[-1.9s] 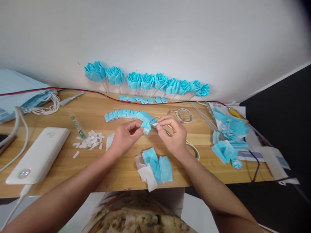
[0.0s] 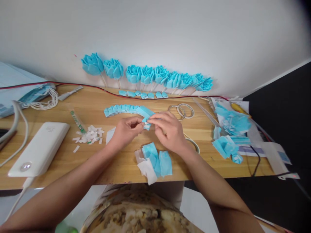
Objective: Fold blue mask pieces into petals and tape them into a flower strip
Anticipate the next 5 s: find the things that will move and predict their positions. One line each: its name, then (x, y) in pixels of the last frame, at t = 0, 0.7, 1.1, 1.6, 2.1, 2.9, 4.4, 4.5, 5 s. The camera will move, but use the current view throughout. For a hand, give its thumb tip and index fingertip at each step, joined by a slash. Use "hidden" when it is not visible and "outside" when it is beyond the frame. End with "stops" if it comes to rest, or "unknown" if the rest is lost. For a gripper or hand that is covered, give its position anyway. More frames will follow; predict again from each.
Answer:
folded blue mask petal: (146, 123) (151, 123) (148, 124) (152, 122) (149, 118) (148, 122) (154, 120) (147, 133) (147, 133)
left hand: (145, 124)/(143, 130) (148, 123)/(147, 130) (147, 125)/(145, 127) (148, 122)/(146, 128) (145, 122)/(142, 126) (149, 124)/(143, 127) (128, 106)/(131, 106) stops
right hand: (157, 124)/(149, 122) (152, 125)/(148, 113) (154, 123)/(149, 112) (154, 123)/(150, 112) (151, 123)/(150, 123) (155, 119)/(151, 120) (157, 121)/(150, 113) (155, 123)/(148, 117) (178, 106)/(173, 101)

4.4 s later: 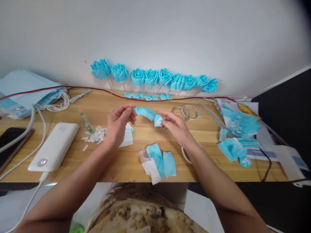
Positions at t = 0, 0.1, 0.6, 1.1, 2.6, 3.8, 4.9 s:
folded blue mask petal: (158, 120) (151, 133) (151, 133) (151, 133) (151, 133) (151, 133) (149, 135)
white-handled scissors: (186, 150) (186, 150) (186, 150) (187, 143) (213, 128) (203, 126) (203, 126)
left hand: (133, 108)/(136, 108) (133, 108)/(136, 108) (134, 109)/(137, 108) (138, 112)/(140, 111) (136, 112)/(139, 112) (109, 123)/(114, 118) (125, 135)/(129, 129)
right hand: (161, 122)/(154, 114) (159, 124)/(152, 118) (182, 107)/(177, 102) (190, 149)/(185, 140) (183, 120)/(179, 119) (169, 152)/(161, 146) (155, 132)/(154, 134)

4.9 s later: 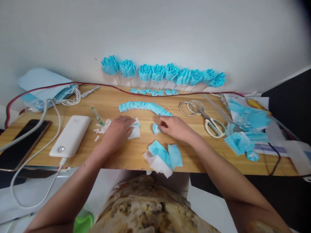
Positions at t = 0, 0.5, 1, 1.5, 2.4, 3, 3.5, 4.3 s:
folded blue mask petal: (156, 129) (158, 120) (157, 120) (157, 119) (152, 119) (151, 119) (153, 114) (153, 115)
white and pale blue mask squares: (135, 130) (115, 130) stops
left hand: (133, 127)/(136, 122) (153, 119)/(152, 121) (152, 120)/(150, 123) (154, 120)/(153, 122) (150, 117)/(146, 123) (149, 117)/(146, 122) (150, 116)/(151, 119) (148, 117)/(150, 119)
right hand: (161, 126)/(160, 127) (161, 120)/(163, 115) (162, 119)/(158, 112) (162, 119)/(159, 112) (154, 118)/(148, 110) (155, 119)/(155, 122) (155, 118)/(156, 120) (155, 120)/(154, 124)

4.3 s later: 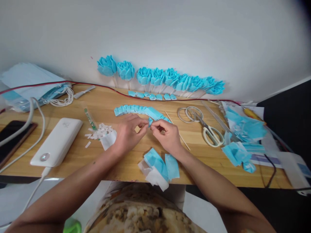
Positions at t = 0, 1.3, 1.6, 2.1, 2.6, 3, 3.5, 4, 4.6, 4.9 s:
left hand: (145, 124)/(148, 125) (149, 126)/(145, 129) (148, 126)/(145, 129) (148, 125)/(144, 127) (147, 125)/(149, 126) (147, 125)/(148, 127) (145, 126)/(147, 129) (142, 121)/(142, 124) (97, 122)/(93, 131) (98, 124)/(98, 122)

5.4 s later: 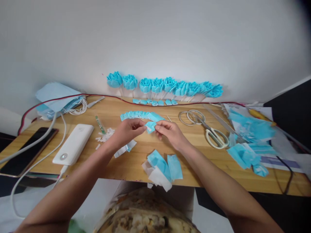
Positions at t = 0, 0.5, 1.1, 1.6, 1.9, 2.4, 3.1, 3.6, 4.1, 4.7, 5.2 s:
folded blue mask petal: (151, 127) (151, 123) (153, 122) (153, 122) (153, 123) (153, 125) (150, 125) (150, 126) (144, 128) (107, 105) (115, 110)
strip of blue petals: (143, 115) (143, 115) (143, 115) (143, 115) (143, 115) (143, 115) (143, 115) (143, 115) (143, 115) (143, 115) (130, 119)
left hand: (147, 128)/(145, 133) (148, 123)/(144, 126) (149, 129)/(151, 131) (149, 128)/(150, 128) (147, 129)/(150, 129) (147, 130)/(149, 132) (98, 132)/(100, 134) (101, 133)/(103, 132) (142, 123)/(145, 125) (105, 101)/(107, 104) (113, 106)/(115, 110)
right hand: (154, 127)/(154, 130) (155, 127)/(152, 130) (153, 126)/(158, 131) (154, 129)/(156, 132) (153, 130)/(155, 133) (154, 131)/(156, 133) (153, 129)/(156, 133) (153, 129)/(155, 133) (147, 132)/(151, 135) (135, 113)/(130, 113) (127, 115)/(126, 117)

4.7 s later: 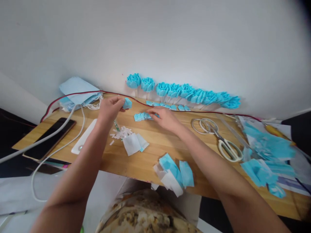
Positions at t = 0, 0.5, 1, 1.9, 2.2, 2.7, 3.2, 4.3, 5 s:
folded blue mask petal: (127, 104) (132, 110) (139, 115) (141, 117) (142, 115) (143, 116) (143, 115) (142, 114) hidden
strip of blue petals: (145, 116) (142, 119) (148, 120) (151, 120) (151, 120) (151, 118) (151, 118) (153, 119) (160, 121)
left hand: (126, 100)/(127, 104) (131, 106)/(132, 110) (139, 112)/(140, 116) (142, 112)/(142, 117) (146, 118)/(145, 113) (145, 118)/(142, 103) (146, 118)/(144, 103) (145, 118)/(140, 103) (136, 115)/(134, 103)
right hand: (151, 114)/(145, 114) (140, 116)/(139, 117) (145, 117)/(144, 112) (146, 115)/(143, 110) (146, 114)/(144, 109) (147, 116)/(143, 106) (147, 116)/(142, 107) (148, 113)/(144, 104) (186, 101)/(183, 94)

